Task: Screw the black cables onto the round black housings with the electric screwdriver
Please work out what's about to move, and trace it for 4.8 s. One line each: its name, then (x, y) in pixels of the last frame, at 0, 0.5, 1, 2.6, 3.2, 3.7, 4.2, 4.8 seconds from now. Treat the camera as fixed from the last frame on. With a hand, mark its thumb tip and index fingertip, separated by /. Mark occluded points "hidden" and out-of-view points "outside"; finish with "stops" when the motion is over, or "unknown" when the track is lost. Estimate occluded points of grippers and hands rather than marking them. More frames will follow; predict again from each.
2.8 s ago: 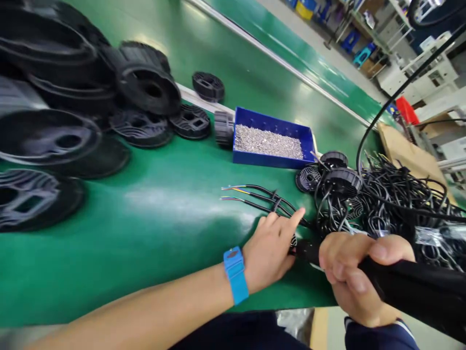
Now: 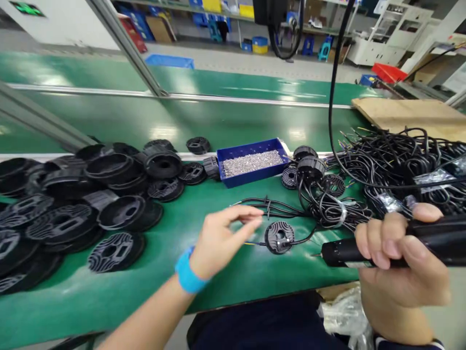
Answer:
black electric screwdriver: (400, 245) (372, 285) (371, 285) (342, 296) (337, 209) (320, 227) (318, 223) (323, 205)
round black housing with cable: (280, 236) (280, 236) (280, 236) (280, 236) (279, 227) (277, 226) (277, 228) (275, 230)
small silver screw: (262, 216) (293, 271) (292, 271) (291, 245) hidden hidden hidden hidden
left hand: (258, 217)/(257, 212) (285, 265)/(282, 255) (284, 264)/(287, 260) (284, 258)/(293, 258) (272, 235)/(277, 233) (269, 234)/(277, 231) (272, 234)/(275, 231) (272, 234)/(270, 231)
right hand: (404, 237)/(422, 214) (422, 315)/(449, 293) (401, 301)/(436, 287) (345, 316)/(377, 323) (293, 209)/(305, 196) (286, 222)/(305, 209) (290, 225)/(301, 209) (308, 198)/(322, 190)

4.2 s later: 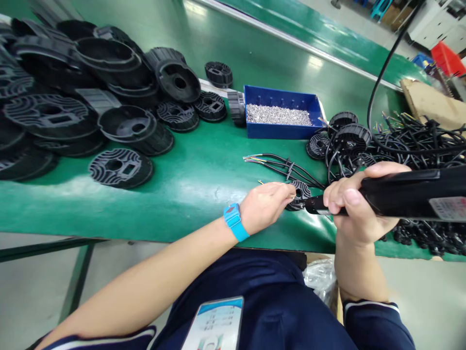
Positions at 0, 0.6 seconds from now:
black electric screwdriver: (393, 194) (386, 180)
right hand: (343, 190)/(372, 174) (368, 168)/(387, 163)

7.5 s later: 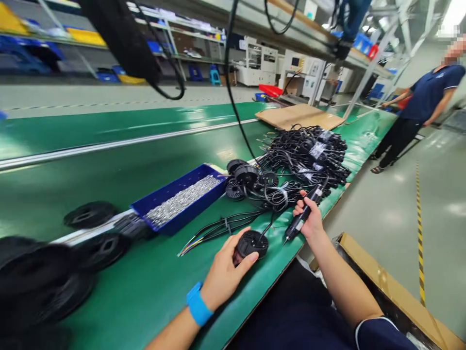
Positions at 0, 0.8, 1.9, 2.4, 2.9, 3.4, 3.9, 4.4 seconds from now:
black electric screwdriver: hidden (307, 208) (298, 221) (299, 219) (301, 217) (313, 210) (307, 181) (297, 190)
round black housing with cable: (252, 246) (261, 259) (272, 179) stops
left hand: (256, 250)/(251, 230) (254, 256)/(260, 240) (243, 172)/(272, 168) (252, 178)/(262, 172) (276, 218)/(259, 204) (268, 203)/(267, 226) (246, 235)/(240, 233) (227, 252)/(215, 245)

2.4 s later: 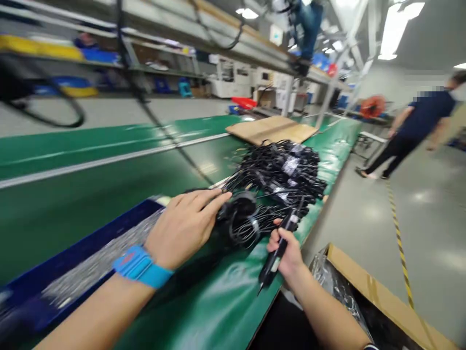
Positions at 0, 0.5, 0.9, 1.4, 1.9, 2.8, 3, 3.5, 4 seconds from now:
black electric screwdriver: (279, 251) (280, 250) (290, 244) (283, 204) (264, 231) (229, 249) (233, 247) (236, 256) (235, 263)
round black housing: outside outside outside outside outside (3, 330) outside outside hidden
black cable with coloured wire ends: hidden hidden (205, 283) (215, 274) (204, 293) (191, 281) (196, 281) (195, 304) (191, 313)
left hand: (211, 215)/(226, 203) (252, 254)/(230, 238) (238, 239)/(240, 268) (212, 288)/(204, 286) (176, 333)/(160, 321) (63, 316)/outside (41, 338)/outside outside outside

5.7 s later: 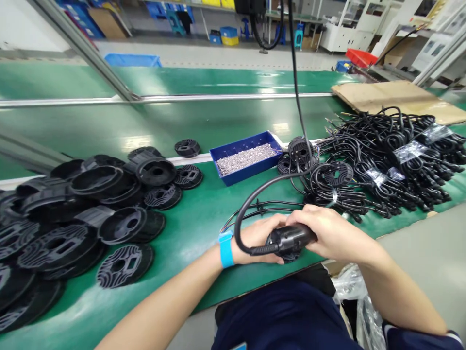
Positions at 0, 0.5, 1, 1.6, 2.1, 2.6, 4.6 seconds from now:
black electric screwdriver: (291, 239) (289, 241) (284, 248) (362, 209) (333, 195) (306, 173) (325, 176)
round black housing: (288, 253) hidden hidden (282, 229) (272, 215) (268, 211) (277, 213)
left hand: (288, 262)/(294, 227) (287, 257)/(286, 241) unknown
right hand: (308, 236)/(290, 230) (302, 240)/(286, 231) (294, 248)/(280, 235) (378, 196)/(405, 179) (325, 198)/(335, 182) (297, 178)/(303, 166) (302, 184)/(314, 169)

